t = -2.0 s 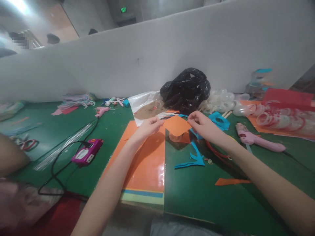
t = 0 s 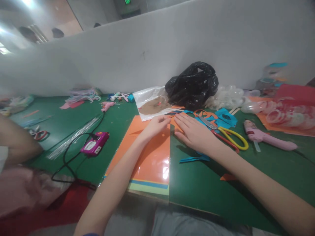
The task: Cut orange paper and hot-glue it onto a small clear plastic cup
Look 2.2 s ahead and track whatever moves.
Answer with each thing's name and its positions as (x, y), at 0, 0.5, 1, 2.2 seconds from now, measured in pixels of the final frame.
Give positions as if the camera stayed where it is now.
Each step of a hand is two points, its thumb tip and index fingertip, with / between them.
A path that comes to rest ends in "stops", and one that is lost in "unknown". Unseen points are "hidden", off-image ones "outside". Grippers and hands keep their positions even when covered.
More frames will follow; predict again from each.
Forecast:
orange paper piece (cup cover): (174, 123) (174, 123) (174, 123) (185, 122)
left hand: (172, 119)/(167, 127) (173, 119)/(168, 126) (173, 119)/(168, 126) (180, 117)/(180, 124)
right hand: (175, 132)/(172, 119) (174, 133)/(173, 119) (174, 132)/(173, 119) (220, 135)/(223, 137)

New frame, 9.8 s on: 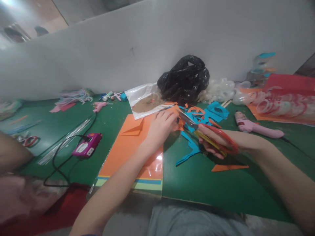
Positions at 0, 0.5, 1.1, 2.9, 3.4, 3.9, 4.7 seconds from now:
orange paper piece (cup cover): (175, 112) (175, 111) (175, 111) (176, 115) (177, 116) (177, 118) (176, 121)
right hand: (197, 128)/(204, 147) (191, 130)/(200, 146) (185, 128)/(197, 146) (186, 128)/(199, 146) (193, 128)/(200, 146) (193, 129)/(200, 146) (194, 127)/(201, 145)

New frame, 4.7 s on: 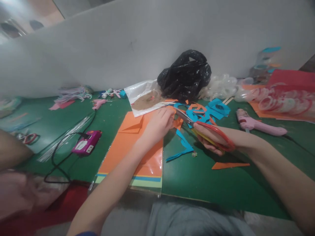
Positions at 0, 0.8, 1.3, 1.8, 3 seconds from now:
right hand: (194, 125)/(201, 143) (191, 125)/(200, 145) (185, 125)/(195, 142) (187, 125)/(200, 142) (192, 136)/(200, 143)

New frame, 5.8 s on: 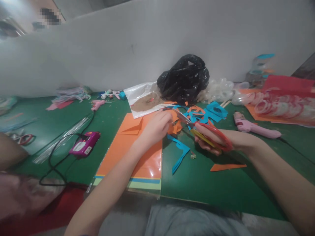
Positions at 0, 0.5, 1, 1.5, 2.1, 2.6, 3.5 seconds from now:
left hand: (166, 122)/(170, 126) (165, 121)/(172, 123) (172, 121)/(175, 121) (173, 121)/(176, 120) (170, 121)/(174, 120) (171, 121)/(175, 116) (169, 126)/(167, 108)
right hand: (193, 130)/(200, 145) (192, 127)/(201, 145) (185, 129)/(195, 146) (185, 126)/(195, 144) unknown

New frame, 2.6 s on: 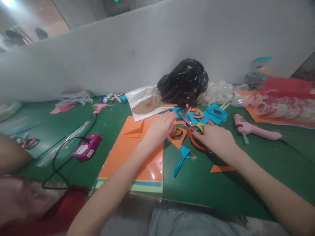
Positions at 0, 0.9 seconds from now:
left hand: (172, 123)/(176, 118) (170, 129)/(167, 111)
right hand: (194, 131)/(203, 136) (176, 126)/(171, 114)

